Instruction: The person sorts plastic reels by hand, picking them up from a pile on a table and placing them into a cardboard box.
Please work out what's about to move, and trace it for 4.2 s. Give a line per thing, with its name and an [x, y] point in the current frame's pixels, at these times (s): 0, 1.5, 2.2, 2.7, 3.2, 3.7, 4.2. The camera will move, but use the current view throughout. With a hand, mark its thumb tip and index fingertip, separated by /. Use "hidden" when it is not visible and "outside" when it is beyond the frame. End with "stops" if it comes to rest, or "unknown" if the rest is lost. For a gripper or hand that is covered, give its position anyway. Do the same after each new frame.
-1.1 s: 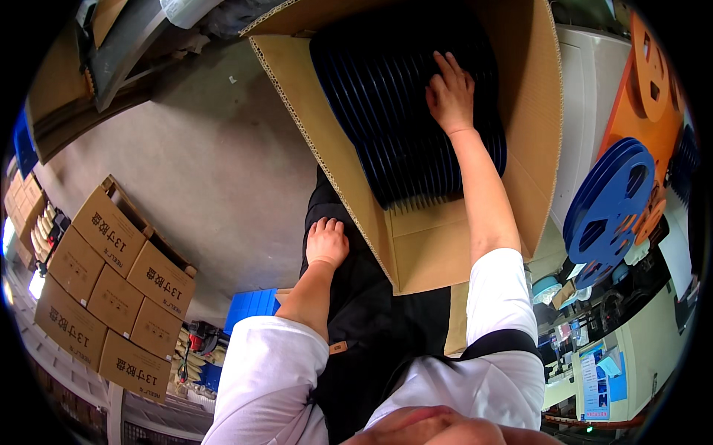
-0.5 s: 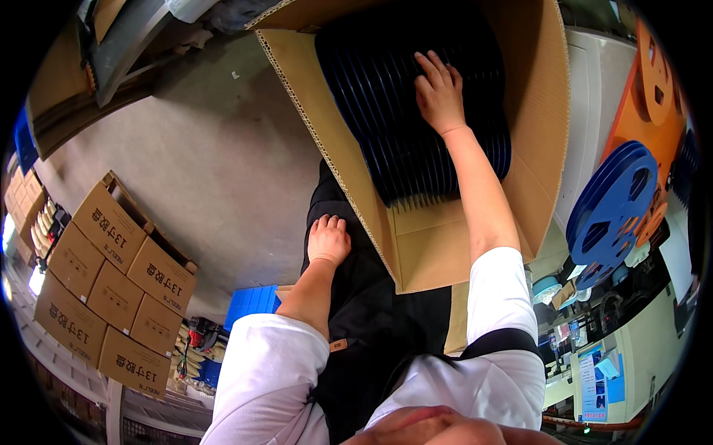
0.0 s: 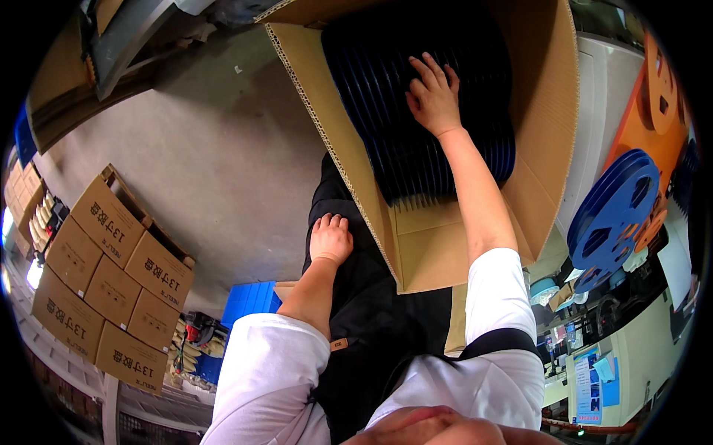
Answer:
left hand: [346, 232]/[343, 224] [347, 233]/[344, 224] [346, 232]/[343, 222] [346, 231]/[342, 223] [341, 224]/[339, 216] [291, 164]/[283, 144] [258, 43]/[285, 10]
right hand: [415, 92]/[413, 90] [378, 103]/[371, 99] [364, 99]/[368, 91] [387, 120]/[390, 100] [409, 153]/[416, 132] [483, 241]/[484, 241] [453, 143]/[461, 164]

